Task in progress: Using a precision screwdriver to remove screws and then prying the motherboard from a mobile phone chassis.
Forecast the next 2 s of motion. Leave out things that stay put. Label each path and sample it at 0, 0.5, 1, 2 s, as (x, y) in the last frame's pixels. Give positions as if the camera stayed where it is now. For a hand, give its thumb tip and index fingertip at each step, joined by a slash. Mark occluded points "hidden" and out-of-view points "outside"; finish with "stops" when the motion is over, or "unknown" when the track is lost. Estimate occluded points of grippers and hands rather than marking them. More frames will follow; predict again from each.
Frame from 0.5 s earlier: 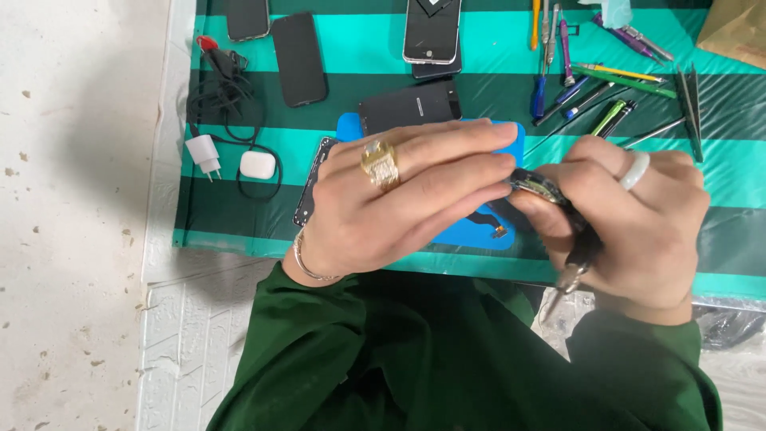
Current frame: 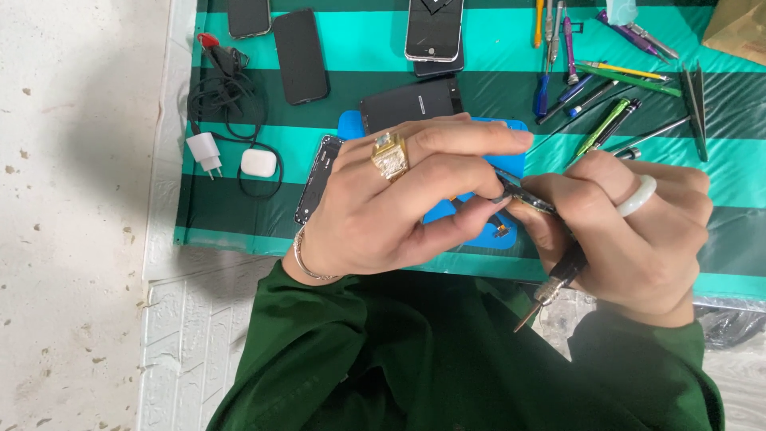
black-handled precision screwdriver: (559, 275) (564, 270) (599, 266) (653, 244)
left hand: (495, 203)/(491, 188) (473, 210)/(480, 196) (473, 215)/(483, 210) (451, 216)/(450, 208)
right hand: (514, 215)/(536, 186) (512, 209)/(539, 186) (531, 201)/(564, 185) (561, 203)/(608, 193)

